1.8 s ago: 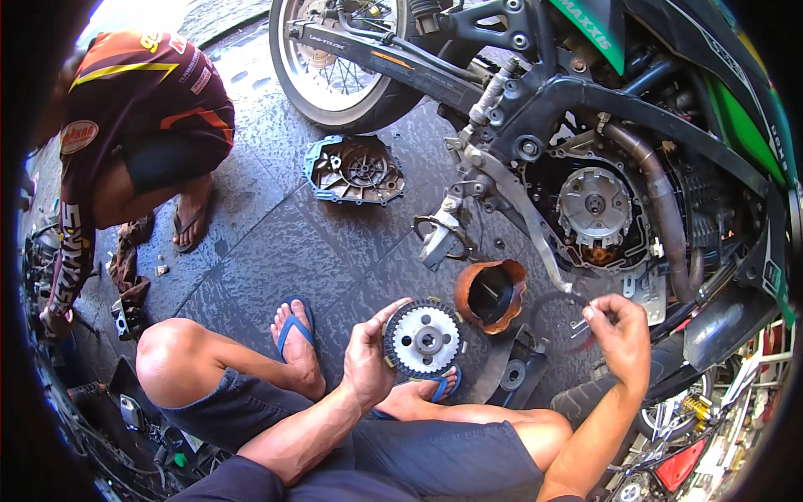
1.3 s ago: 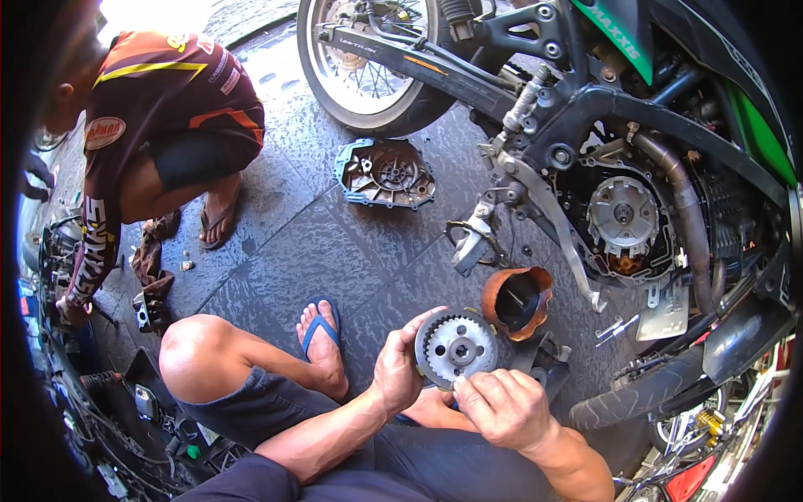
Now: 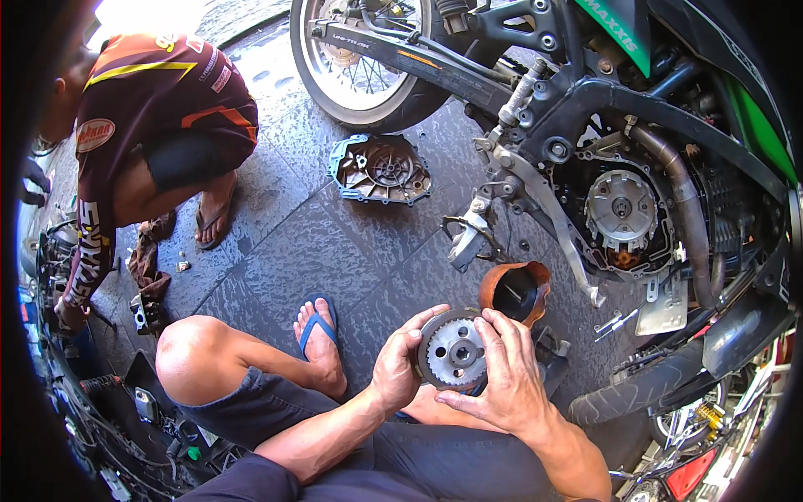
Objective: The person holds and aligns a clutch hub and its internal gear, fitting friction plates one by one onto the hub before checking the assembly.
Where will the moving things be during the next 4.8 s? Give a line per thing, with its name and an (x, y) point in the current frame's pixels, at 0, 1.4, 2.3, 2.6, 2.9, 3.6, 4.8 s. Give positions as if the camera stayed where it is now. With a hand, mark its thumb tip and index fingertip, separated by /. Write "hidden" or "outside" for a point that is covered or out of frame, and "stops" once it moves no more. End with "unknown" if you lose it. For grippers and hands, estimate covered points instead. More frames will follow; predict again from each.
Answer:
toothed clutch hub with plate stack: (458, 353) (447, 341) (442, 329) (442, 334) (443, 337) (443, 329) (439, 326)
dark friction plate ring: (468, 236) (468, 236) (441, 325) (437, 334) (442, 337) (442, 330) (439, 327)
left hand: (418, 332)/(444, 308) (417, 333)/(433, 304) (389, 311)/(423, 292) (389, 310)/(424, 291) (391, 313)/(426, 292) (389, 315)/(423, 291) (383, 312)/(419, 288)
right hand: (443, 398)/(483, 319) (489, 297)/(504, 273) (487, 350)/(491, 339) (464, 381)/(467, 368) (497, 366)/(498, 348) (461, 385)/(468, 376) (463, 372)/(477, 366)

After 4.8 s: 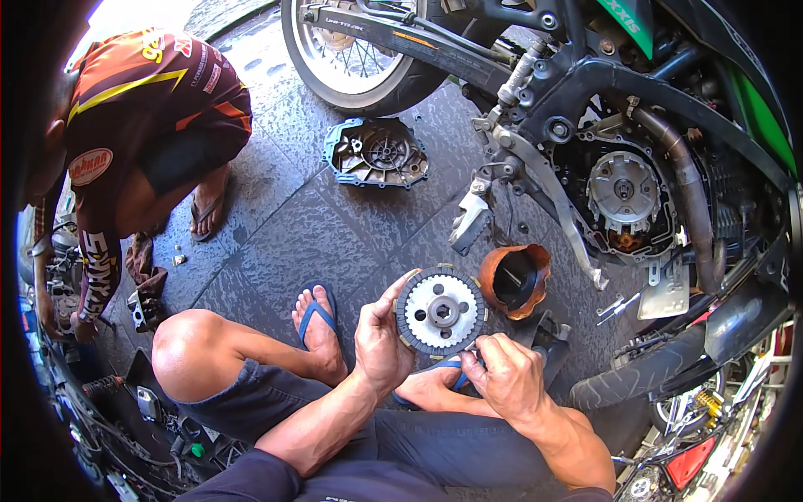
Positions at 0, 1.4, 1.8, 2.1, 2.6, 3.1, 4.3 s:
toothed clutch hub with plate stack: (440, 311) (447, 333) (452, 345) (455, 347) (459, 348) (474, 342) (447, 338)
dark friction plate ring: (440, 312) (447, 333) (452, 346) (454, 348) (457, 349) (476, 344) (446, 339)
left hand: (383, 298)/(419, 272) (395, 293)/(438, 285) (408, 300)/(450, 296) (412, 302)/(452, 297) (420, 305)/(457, 300) (427, 311)/(477, 314) (399, 315)/(469, 299)
right hand: (465, 357)/(480, 351) (465, 380)/(497, 310) (460, 393)/(486, 294) (454, 394)/(484, 294) (461, 393)/(486, 296) (466, 385)/(510, 290) (439, 389)/(490, 291)

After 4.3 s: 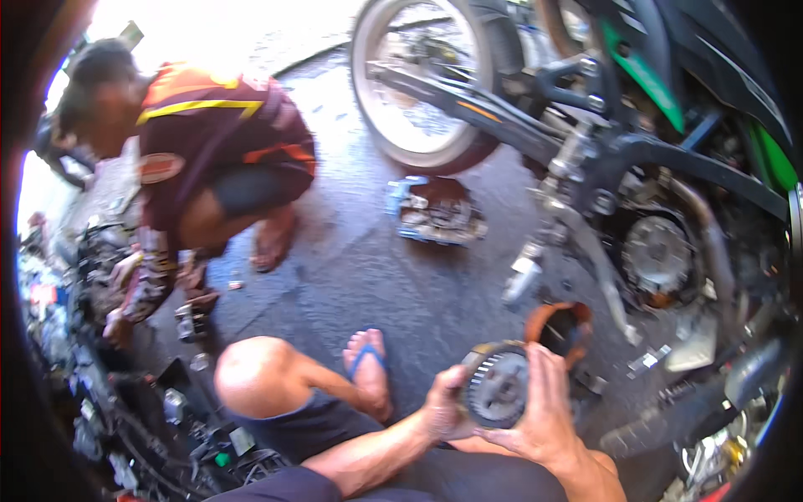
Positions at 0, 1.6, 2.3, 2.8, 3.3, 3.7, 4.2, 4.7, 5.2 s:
toothed clutch hub with plate stack: (498, 387) (505, 381) (499, 388) (457, 364) (491, 357) (522, 377) (516, 378) (505, 383) (489, 376)
dark friction plate ring: (498, 387) (505, 381) (499, 388) (457, 364) (491, 357) (522, 377) (516, 378) (505, 383) (489, 376)
silver pressure plate with posts: hidden hidden hidden hidden (563, 418) (570, 419) (579, 420) (655, 426) (609, 420)
left hand: (461, 363)/(520, 355) (472, 353)/(515, 342) (466, 355)/(514, 348) (416, 338)/(485, 318) (475, 334)/(511, 317) (489, 339)/(545, 344) (477, 341)/(544, 343) (461, 348)/(536, 345) (438, 345)/(522, 337)
right hand: (483, 431)/(539, 348) (532, 400)/(579, 329) unknown

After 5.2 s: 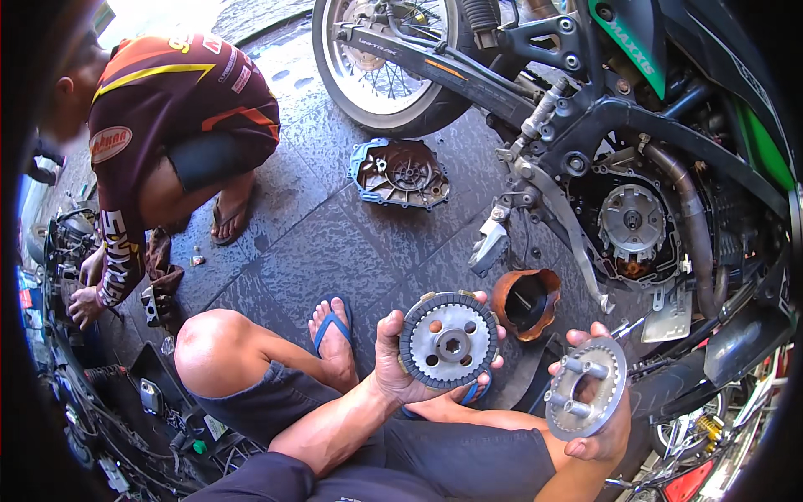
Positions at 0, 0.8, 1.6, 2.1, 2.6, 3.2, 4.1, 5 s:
toothed clutch hub with plate stack: (450, 341) (478, 349) (480, 350) (473, 358) (474, 364) (472, 374) (456, 346) (463, 354)
dark friction plate ring: (450, 341) hidden hidden hidden hidden hidden (459, 346) (466, 354)
silver pressure plate with posts: (586, 388) (588, 380) (547, 386) (552, 393) (554, 400) (548, 398) (522, 398) (539, 379)
left hand: (392, 310)/(484, 299) (482, 390)/(485, 298) (491, 390)/(466, 293) (487, 416)/(443, 297) (487, 424)/(446, 301) (491, 426)/(443, 313) (417, 321)/(475, 326) (422, 323)/(484, 321)
right hand: (571, 452)/(598, 326) (582, 432)/(597, 328) (597, 414)/(538, 339) (599, 431)/(522, 351) (602, 432)/(520, 361) (593, 433)/(514, 354) (531, 460)/(511, 343) (594, 396)/(516, 330)

